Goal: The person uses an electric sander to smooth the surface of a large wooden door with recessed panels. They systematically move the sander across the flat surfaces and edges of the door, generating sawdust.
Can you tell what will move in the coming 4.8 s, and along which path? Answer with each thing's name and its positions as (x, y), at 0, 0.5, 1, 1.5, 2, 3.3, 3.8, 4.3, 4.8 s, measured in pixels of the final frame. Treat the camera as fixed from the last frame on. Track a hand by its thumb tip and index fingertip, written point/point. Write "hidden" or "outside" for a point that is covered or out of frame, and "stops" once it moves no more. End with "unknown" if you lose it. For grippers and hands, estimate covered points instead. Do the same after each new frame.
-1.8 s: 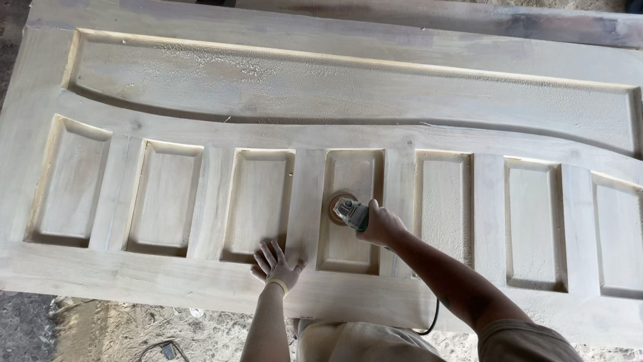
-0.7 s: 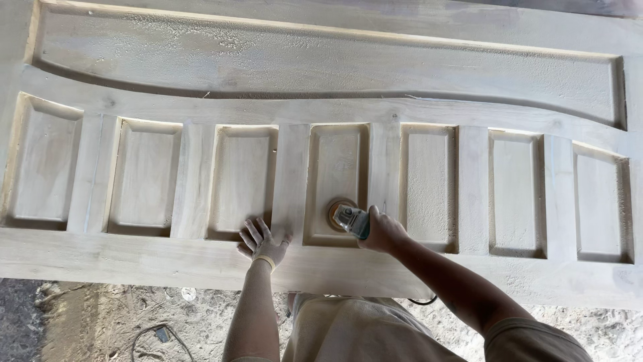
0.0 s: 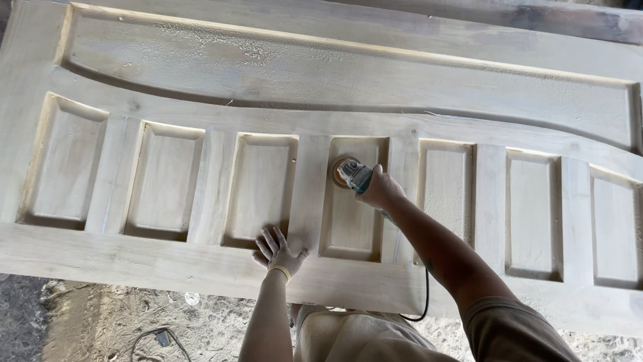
teal corded disc sander: (356, 176) (367, 173) (367, 228) (369, 221) (364, 245) (344, 239) (355, 241) (373, 187) (353, 169)
left hand: (309, 251)/(275, 226) (307, 249)/(273, 226) (310, 250)/(272, 227) (308, 246)/(274, 227) (304, 242)/(273, 228) (248, 261)/(254, 234) (302, 231)/(277, 227) (322, 222)/(292, 212) (320, 221)/(291, 216)
right hand: (359, 197)/(377, 172) (366, 193)/(384, 175) (372, 250)/(386, 227) (373, 245)/(388, 222) (369, 268)/(383, 244) (330, 256)/(359, 247) (346, 260)/(373, 251) (368, 207)/(390, 194) (354, 190)/(372, 172)

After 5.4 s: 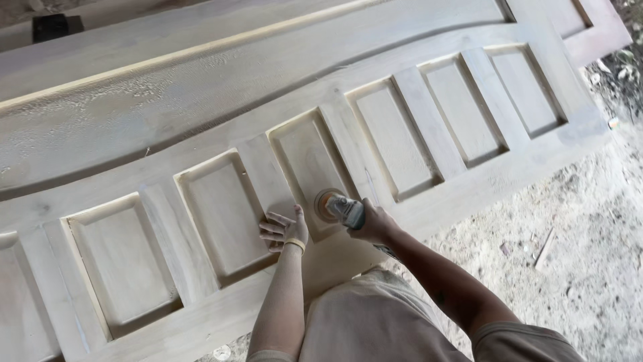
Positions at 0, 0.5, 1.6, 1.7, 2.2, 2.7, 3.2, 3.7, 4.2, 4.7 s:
teal corded disc sander: (347, 210) (403, 214) (392, 132) (389, 120) (418, 145) (464, 185) (504, 153) (480, 108) (489, 83) (515, 142)
left hand: (298, 202)/(266, 212) (318, 219)/(268, 211) (348, 210)/(312, 206) (348, 209)/(313, 207) (344, 202)/(310, 206) (344, 195)/(311, 204) (420, 171)/(385, 167) (428, 170)/(393, 169) (428, 169)/(393, 170) (429, 172)/(395, 175)
right hand: (350, 232)/(360, 206) (401, 236)/(419, 216) (403, 149)/(408, 129) (398, 137)/(404, 116) (427, 163)/(432, 143) (468, 205)/(477, 186) (515, 170)/(517, 151) (493, 123)/(494, 107) (496, 99)/(501, 84) (524, 155)/(526, 136)

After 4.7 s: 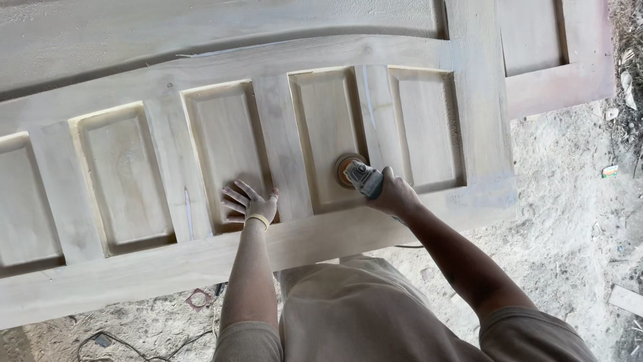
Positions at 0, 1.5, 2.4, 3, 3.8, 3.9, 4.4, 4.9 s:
teal corded disc sander: (365, 179) (411, 239) (527, 222) (537, 222) (538, 220) (539, 230) (474, 256) (431, 250)
left hand: (275, 185)/(232, 179) (291, 179)/(255, 161) (356, 223)/(322, 188) (355, 222)/(320, 187) (353, 223)/(320, 187) (353, 223)/(320, 187) (353, 220)/(321, 187) (318, 238)/(327, 205)
right hand: (366, 198)/(383, 176) (405, 253)/(430, 244) (508, 230)/(524, 233) (521, 227)/(547, 232) (519, 225)/(540, 232) (522, 234)/(547, 242) (458, 264)/(475, 265) (417, 263)/(439, 264)

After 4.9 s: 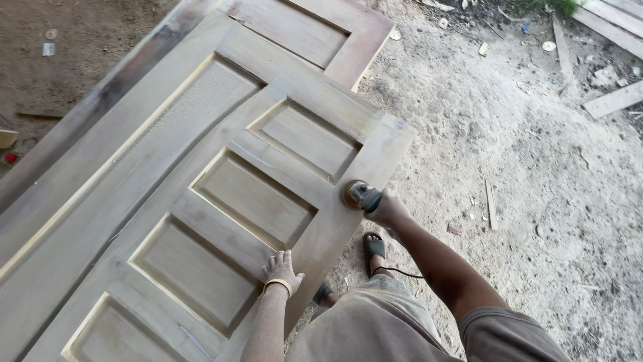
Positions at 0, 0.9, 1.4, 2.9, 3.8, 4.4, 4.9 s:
teal corded disc sander: (366, 198) (366, 121) (302, 75) (291, 70) (289, 73) (232, 40) (242, 26)
left hand: (303, 275)/(286, 249) (280, 184)/(256, 186) (300, 163)/(256, 181) (304, 163)/(262, 179) (285, 158)/(254, 177) (289, 166)/(260, 186) (289, 167)/(260, 186)
right hand: (367, 215)/(383, 199) (364, 135)/(382, 124) (305, 90)/(316, 75) (289, 82)/(306, 70) (290, 84)/(301, 68) (225, 56)/(244, 40) (240, 40)/(258, 22)

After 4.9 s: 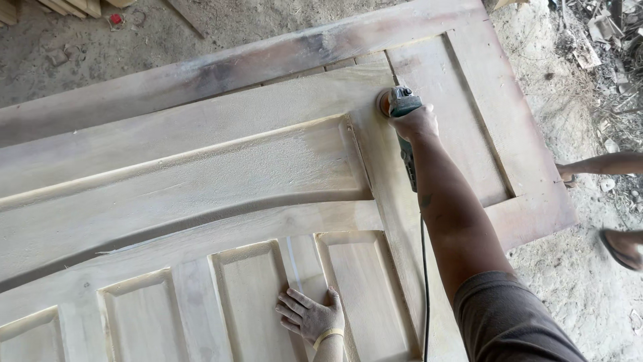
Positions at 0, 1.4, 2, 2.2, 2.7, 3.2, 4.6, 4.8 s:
teal corded disc sander: (404, 106) (389, 101) (420, 221) (424, 280) outside outside (460, 258) (442, 226)
left hand: (331, 289)/(286, 288) (328, 285)/(284, 284) (322, 283)/(276, 281) (322, 301)/(282, 281) outside outside outside/(327, 345) outside/(326, 342)
right hand: (389, 120)/(426, 111) (376, 120)/(410, 108) (409, 237)/(440, 224) (414, 294)/(414, 279) outside outside (439, 270)/(476, 274) (424, 241)/(457, 241)

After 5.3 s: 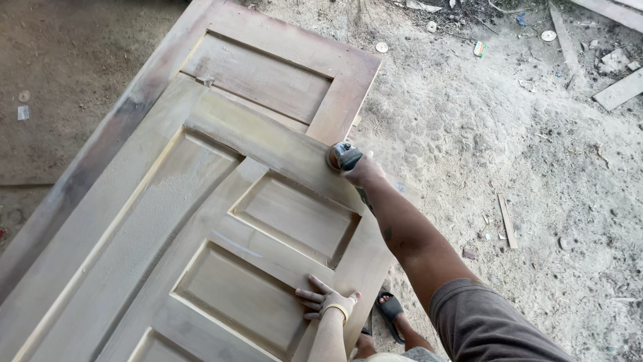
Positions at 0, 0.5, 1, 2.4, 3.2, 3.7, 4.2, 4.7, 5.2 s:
teal corded disc sander: (348, 158) (406, 210) (361, 318) outside outside outside outside outside outside
left hand: (361, 295)/(305, 277) (362, 305)/(313, 287) outside outside outside outside outside outside outside
right hand: (342, 176)/(366, 160) (400, 234)/(405, 218) (372, 342)/(377, 305) outside outside outside outside outside outside

